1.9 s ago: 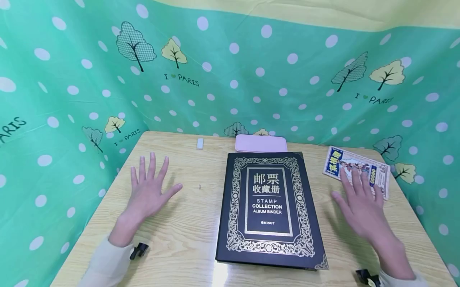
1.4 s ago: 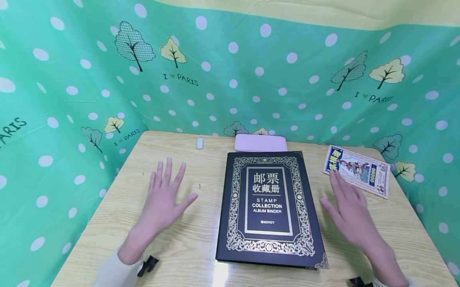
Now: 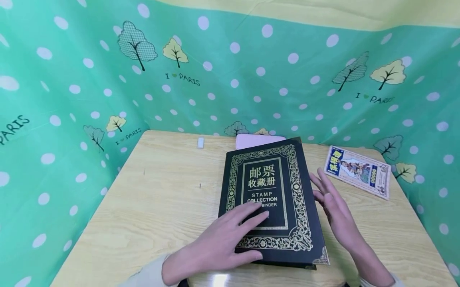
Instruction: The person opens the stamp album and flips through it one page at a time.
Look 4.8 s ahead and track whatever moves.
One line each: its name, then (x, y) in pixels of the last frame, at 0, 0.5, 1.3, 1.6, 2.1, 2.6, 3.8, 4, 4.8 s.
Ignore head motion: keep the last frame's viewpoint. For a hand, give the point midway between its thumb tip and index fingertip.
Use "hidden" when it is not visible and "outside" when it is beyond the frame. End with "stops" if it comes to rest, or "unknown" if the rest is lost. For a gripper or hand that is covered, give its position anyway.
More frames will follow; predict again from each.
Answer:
black stamp album binder: (266, 202) (259, 194) (255, 189) (253, 187) (237, 191) (224, 198) (209, 201) (208, 203) (209, 206)
left hand: (265, 236) (294, 245) (298, 244) (292, 241) (242, 229) (190, 207) (123, 188) (125, 194) (148, 206)
right hand: (322, 179) (321, 172) (318, 179) (306, 180) (285, 209) unknown

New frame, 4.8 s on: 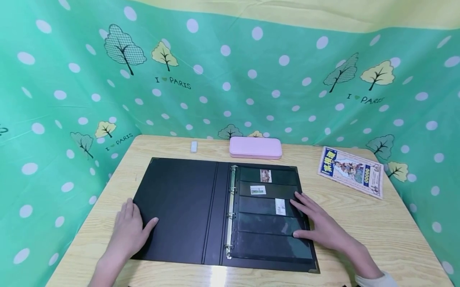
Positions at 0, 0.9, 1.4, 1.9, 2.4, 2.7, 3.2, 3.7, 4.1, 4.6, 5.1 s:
left hand: (139, 213) (177, 206) (199, 220) (195, 215) (190, 213) (189, 213) unknown
right hand: (289, 217) (289, 216) (297, 197) (293, 183) (290, 184) (289, 186) (288, 186) (287, 188) (286, 187) (293, 182) (302, 171)

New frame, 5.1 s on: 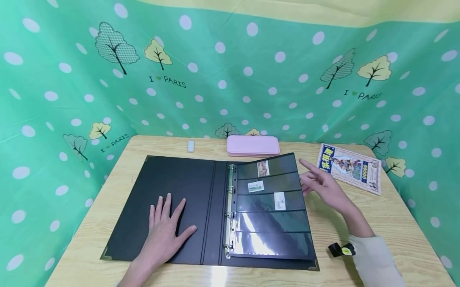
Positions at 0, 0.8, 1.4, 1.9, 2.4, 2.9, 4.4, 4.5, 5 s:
black album page with three pale stamps: (270, 208) (269, 206) (262, 203) (252, 209) (248, 205) (239, 200) (208, 195) stops
left hand: (188, 215) (212, 211) (227, 205) (240, 203) (247, 207) (229, 192) (186, 181) (185, 182) (180, 181)
right hand: (300, 169) (301, 166) (301, 166) (286, 178) (281, 182) (291, 175) (285, 182) (284, 183) (282, 187)

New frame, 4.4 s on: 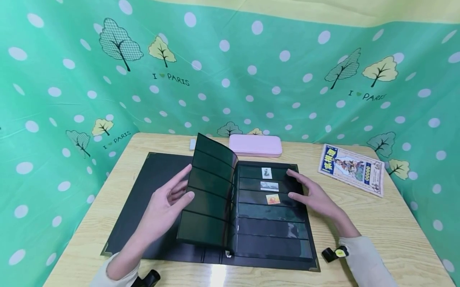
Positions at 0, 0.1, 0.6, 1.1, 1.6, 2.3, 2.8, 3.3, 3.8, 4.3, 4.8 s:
black album page with three pale stamps: (210, 194) (209, 194) (207, 194) (198, 194) (191, 199) (191, 204) (194, 205) stops
left hand: (188, 179) (187, 180) (182, 179) (167, 177) (156, 183) (161, 195) (162, 198) (164, 201) (165, 201) (179, 203) (181, 204)

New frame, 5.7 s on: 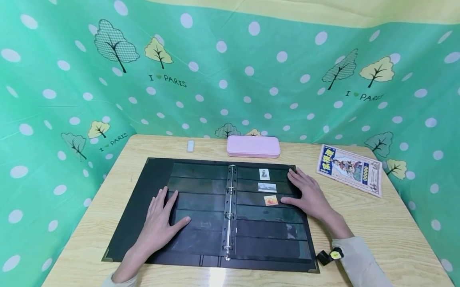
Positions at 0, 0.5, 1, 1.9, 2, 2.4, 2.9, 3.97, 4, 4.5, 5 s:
black album page with grey and orange stamps: (269, 211) (269, 212) (269, 212) (270, 210) (270, 210) (270, 208) (267, 206) (248, 211) (247, 210) (241, 206) (239, 207)
right hand: (283, 187) (282, 188) (280, 186) (300, 176) (300, 177) (298, 173) (289, 183) (277, 187) (277, 188) (274, 194) (274, 194)

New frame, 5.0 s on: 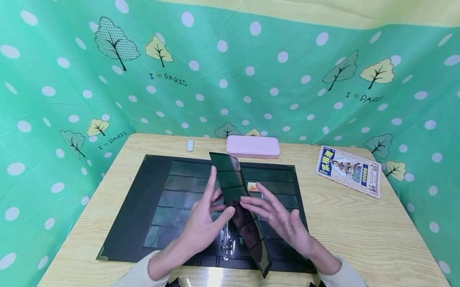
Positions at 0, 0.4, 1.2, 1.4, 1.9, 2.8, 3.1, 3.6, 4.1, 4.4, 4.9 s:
black album page with grey and orange stamps: (239, 207) (233, 207) (209, 197) (207, 194) (202, 193) (186, 196) (185, 199) (187, 203) (190, 205) stops
left hand: (221, 188) (211, 184) (184, 170) (185, 167) (185, 161) (157, 170) (155, 174) (155, 181) (161, 187) (163, 191) (164, 193)
right hand: (274, 194) (295, 178) (287, 178) (285, 181) (282, 192) stops

